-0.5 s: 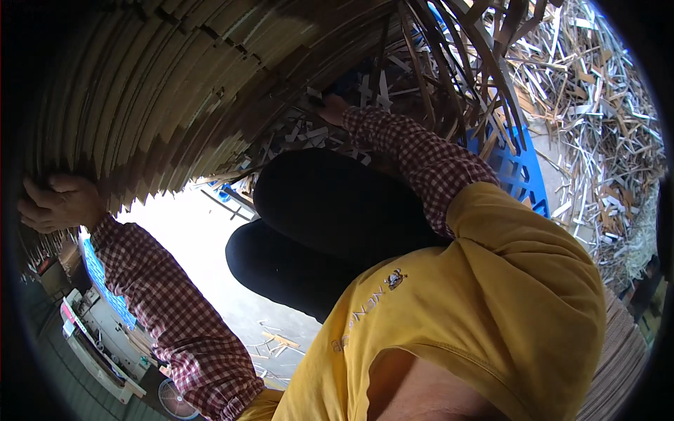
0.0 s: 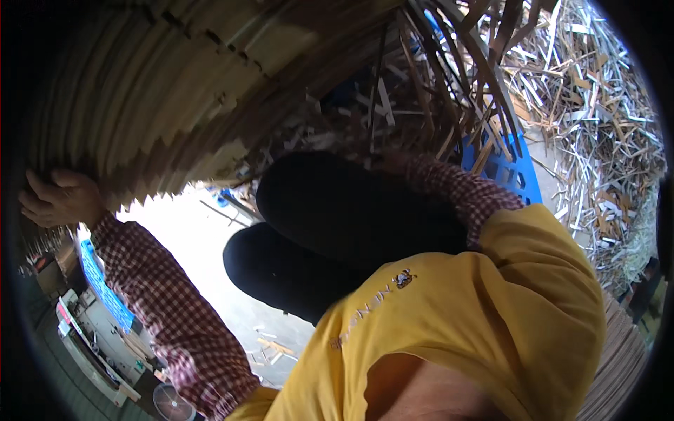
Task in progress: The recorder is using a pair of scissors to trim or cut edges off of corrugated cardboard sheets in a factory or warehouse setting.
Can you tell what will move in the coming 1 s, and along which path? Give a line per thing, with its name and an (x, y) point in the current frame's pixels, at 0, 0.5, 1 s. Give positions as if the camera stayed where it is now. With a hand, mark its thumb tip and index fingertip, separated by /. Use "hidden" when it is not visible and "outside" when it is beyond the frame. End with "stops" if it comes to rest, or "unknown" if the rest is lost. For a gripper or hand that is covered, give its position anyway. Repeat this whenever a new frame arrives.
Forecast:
dark-handled scissors: (373, 159) (352, 135) (389, 128)
left hand: (61, 171)/(41, 168) (285, 119)/(277, 112) (274, 98)/(282, 97)
right hand: (366, 170)/(363, 157) (364, 146)/(363, 151) (401, 145)/(395, 145)

